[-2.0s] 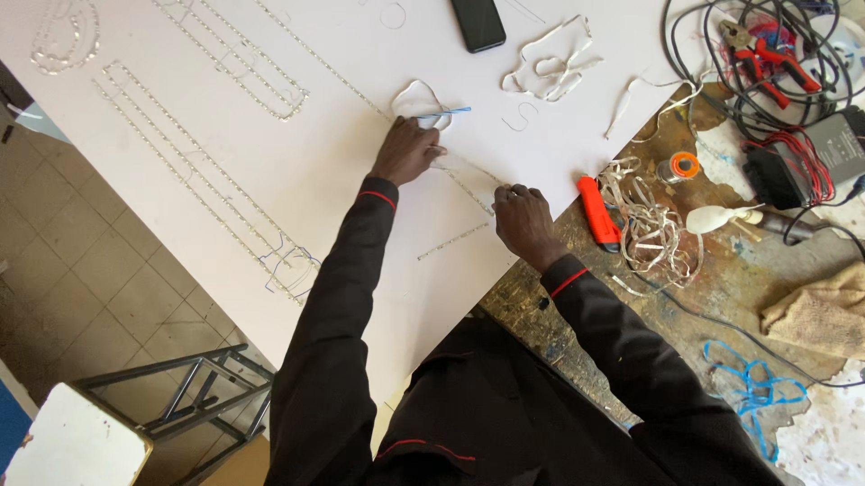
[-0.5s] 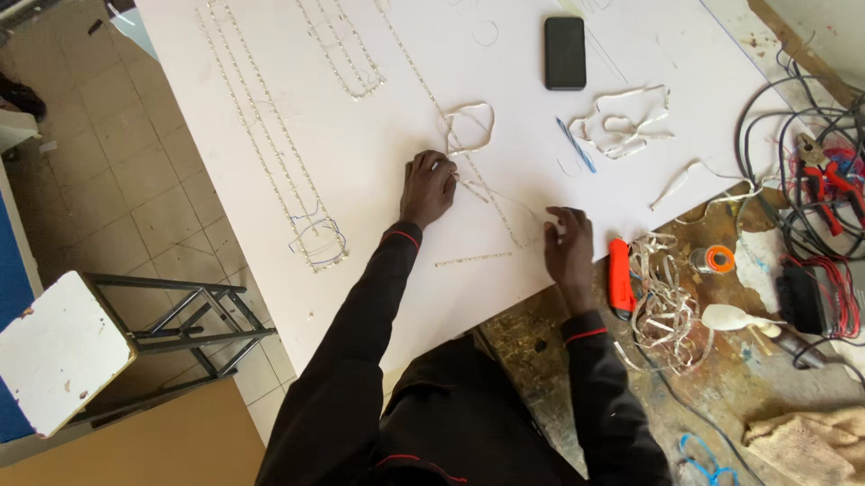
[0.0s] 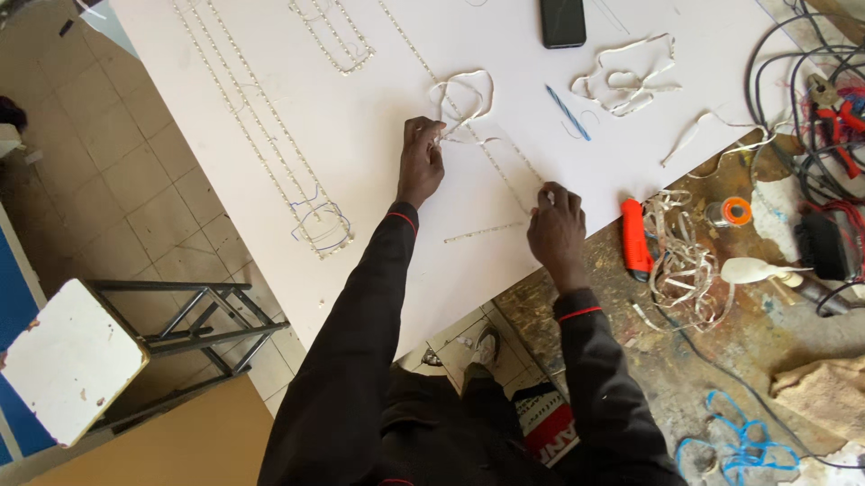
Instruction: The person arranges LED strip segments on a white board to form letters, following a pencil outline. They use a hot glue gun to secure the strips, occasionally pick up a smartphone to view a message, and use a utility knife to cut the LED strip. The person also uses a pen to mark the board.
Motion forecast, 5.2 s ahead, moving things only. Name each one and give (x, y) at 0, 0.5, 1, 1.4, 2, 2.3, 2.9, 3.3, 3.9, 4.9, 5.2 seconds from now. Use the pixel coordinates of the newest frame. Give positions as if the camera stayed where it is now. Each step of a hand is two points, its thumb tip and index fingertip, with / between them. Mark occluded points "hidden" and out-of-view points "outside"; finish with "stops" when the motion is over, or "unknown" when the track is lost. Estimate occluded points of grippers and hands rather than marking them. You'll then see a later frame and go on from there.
long white LED strip: (462, 121) (440, 154) (448, 135) (452, 117) (405, 45) (417, 36) (418, 62) (419, 2) (447, 52) (499, 55) (498, 51)
left hand: (443, 144)/(453, 118) (362, 168)/(376, 155) (433, 164)/(451, 134) (416, 104)/(423, 104) outside (427, 106)/(440, 100) (397, 47)/(409, 54) outside (452, 90)/(472, 77) (485, 129)/(513, 126) (492, 123)/(493, 128)
right hand: (533, 214)/(537, 199) (506, 203)/(525, 178) (502, 194)/(530, 179) (507, 186)/(526, 174) (496, 176)/(524, 176) (498, 172)/(529, 170) (496, 168)/(532, 168) (498, 171)/(533, 172) (500, 174)/(534, 172) (499, 183)/(528, 175) (514, 198)/(540, 186)

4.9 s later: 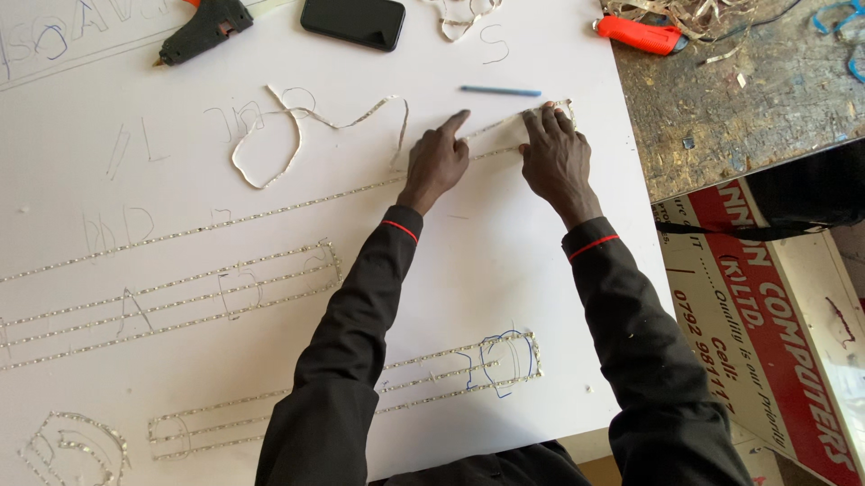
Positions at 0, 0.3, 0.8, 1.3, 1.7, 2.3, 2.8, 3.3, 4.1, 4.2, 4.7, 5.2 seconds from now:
long white LED strip: (385, 101) (386, 99) (386, 95) (360, 160) (341, 165) (269, 163) (285, 185) (284, 177) (254, 187) (254, 194) (248, 191) (243, 191)
left hand: (465, 146)/(470, 115) (467, 135)/(469, 137) (452, 143)/(444, 157) (397, 164)/(375, 173) (319, 175)/(313, 200) (201, 184)/(208, 184) (130, 200)/(117, 170) (330, 162)/(326, 173) (226, 195)/(216, 212) (223, 199)/(214, 216) (228, 192)/(217, 203) (229, 193)/(220, 208)
right hand: (520, 153)/(525, 119) (547, 143)/(549, 110) (557, 134)/(544, 104) (563, 136)/(533, 114) (560, 137)/(534, 113) (559, 141)/(528, 112) (554, 145)/(525, 111) (554, 146)/(528, 113) (550, 154)/(528, 120) stops

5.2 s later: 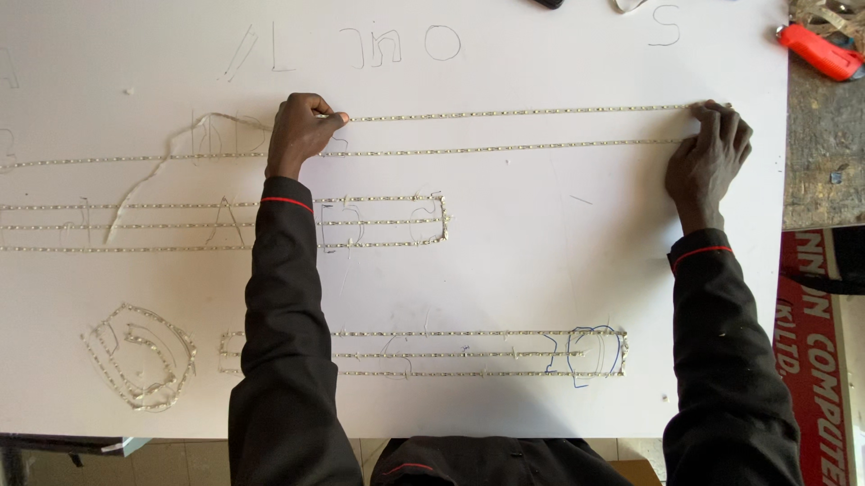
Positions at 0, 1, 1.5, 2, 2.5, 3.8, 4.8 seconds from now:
long white LED strip: (372, 119) (381, 120) (381, 117) (373, 117) (358, 127) (372, 109) (350, 118)
left hand: (354, 117)/(339, 131) (353, 120)/(338, 131) (351, 119)/(337, 130) (350, 117)/(338, 127) (345, 115)/(325, 127) (348, 113)/(343, 117) (95, 112)/(110, 116)
right hand: (700, 153)/(691, 112) (591, 122)/(610, 79) (579, 129)/(610, 92) (468, 141)/(496, 105) (405, 145)/(422, 100) (355, 147)/(352, 107) (352, 151)/(348, 111)

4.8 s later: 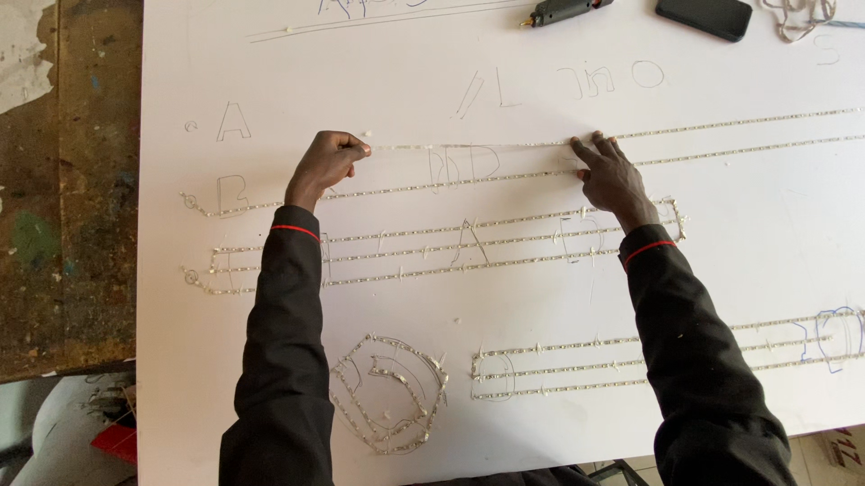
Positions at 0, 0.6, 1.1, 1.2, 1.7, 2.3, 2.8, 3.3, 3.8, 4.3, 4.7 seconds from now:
long white LED strip: (622, 135) (605, 138) (600, 140) (596, 141) (576, 139) (565, 140) (584, 138) (571, 142) (560, 142) stops
left hand: (375, 150)/(378, 155) (323, 159)/(325, 153) (305, 156)/(307, 157) (303, 156)/(305, 157) (299, 152)/(298, 153) (270, 127)/(267, 132) (291, 150)/(290, 152) (302, 158)/(296, 163) (299, 160)/(297, 165) (292, 174)/(297, 168) (303, 165)/(297, 164)
right hand: (575, 174)/(567, 139) (575, 174)/(569, 140) (576, 174)/(569, 140) (576, 174)/(570, 140) (577, 171)/(587, 130) (573, 172)/(585, 133) (574, 172)/(581, 136) (577, 173)/(584, 138) (583, 173)/(586, 134) (561, 157)/(581, 137) (432, 177)/(467, 145)

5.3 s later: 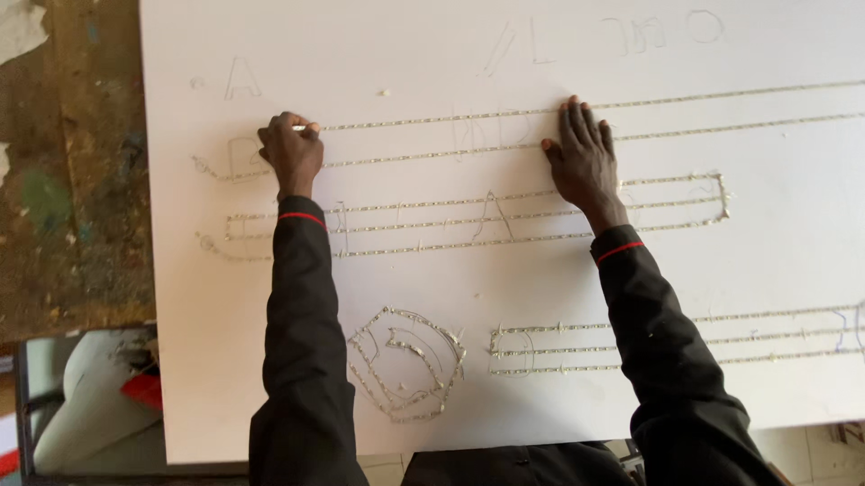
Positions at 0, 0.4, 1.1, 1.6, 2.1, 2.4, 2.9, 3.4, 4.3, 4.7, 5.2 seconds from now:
long white LED strip: (608, 105) (562, 107) (472, 117) (482, 107) (521, 108) (524, 109) (507, 110) (497, 111) (487, 111) (462, 108) (473, 110)
left hand: (315, 124)/(310, 123) (297, 126)/(306, 120) (302, 124)/(281, 136) (296, 129)/(275, 134) (293, 113)/(297, 118) (293, 130)/(298, 135) (296, 130)/(295, 134) (295, 133)/(284, 138) (292, 137)/(290, 138) (292, 134)/(270, 112) (314, 164)/(306, 123)
right hand: (535, 136)/(558, 97) (421, 144)/(441, 102) (346, 151)/(349, 108) (386, 144)/(401, 99) (399, 154)/(415, 116) (396, 153)/(416, 117) (399, 154)/(416, 117) (399, 156)/(412, 115) (324, 172)/(334, 134) (319, 170)/(324, 129) (341, 163)/(330, 132)

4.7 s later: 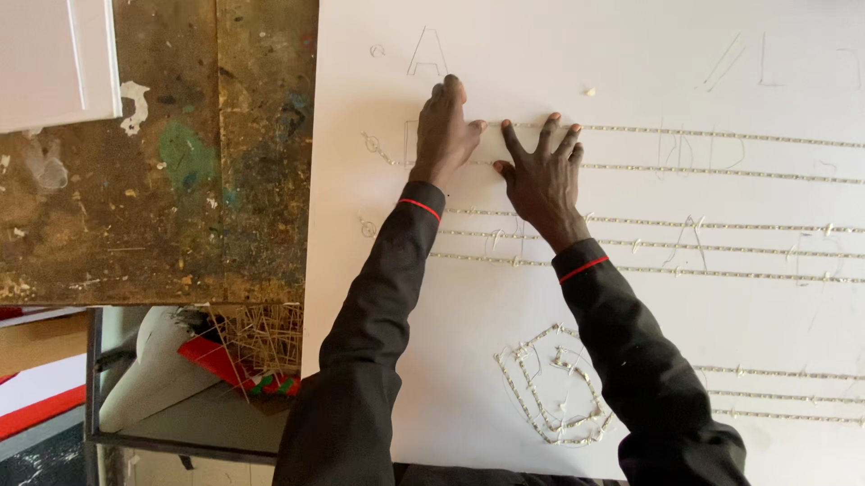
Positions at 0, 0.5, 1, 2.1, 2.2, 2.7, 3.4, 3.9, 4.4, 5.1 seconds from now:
long white LED strip: (710, 134) (720, 137) (725, 141) (765, 146) (765, 145) (746, 145) (758, 148) (758, 138) (748, 143) (757, 154)
left hand: (482, 132)/(469, 107) (497, 166)/(502, 123) (493, 133)/(485, 134) (490, 128)/(484, 139) (487, 131)/(482, 143) (481, 131)/(478, 139) (491, 134)/(464, 100) (510, 169)/(506, 133) (510, 169)/(489, 129) (538, 179)/(514, 132)
right hand: (493, 173)/(506, 130) (514, 168)/(509, 133) (516, 167)/(515, 124) (589, 163)/(622, 128) (590, 163)/(623, 128) (589, 165)/(624, 128) (500, 168)/(524, 127) (500, 166)/(510, 127) (557, 169)/(587, 132) (555, 160)/(579, 127)

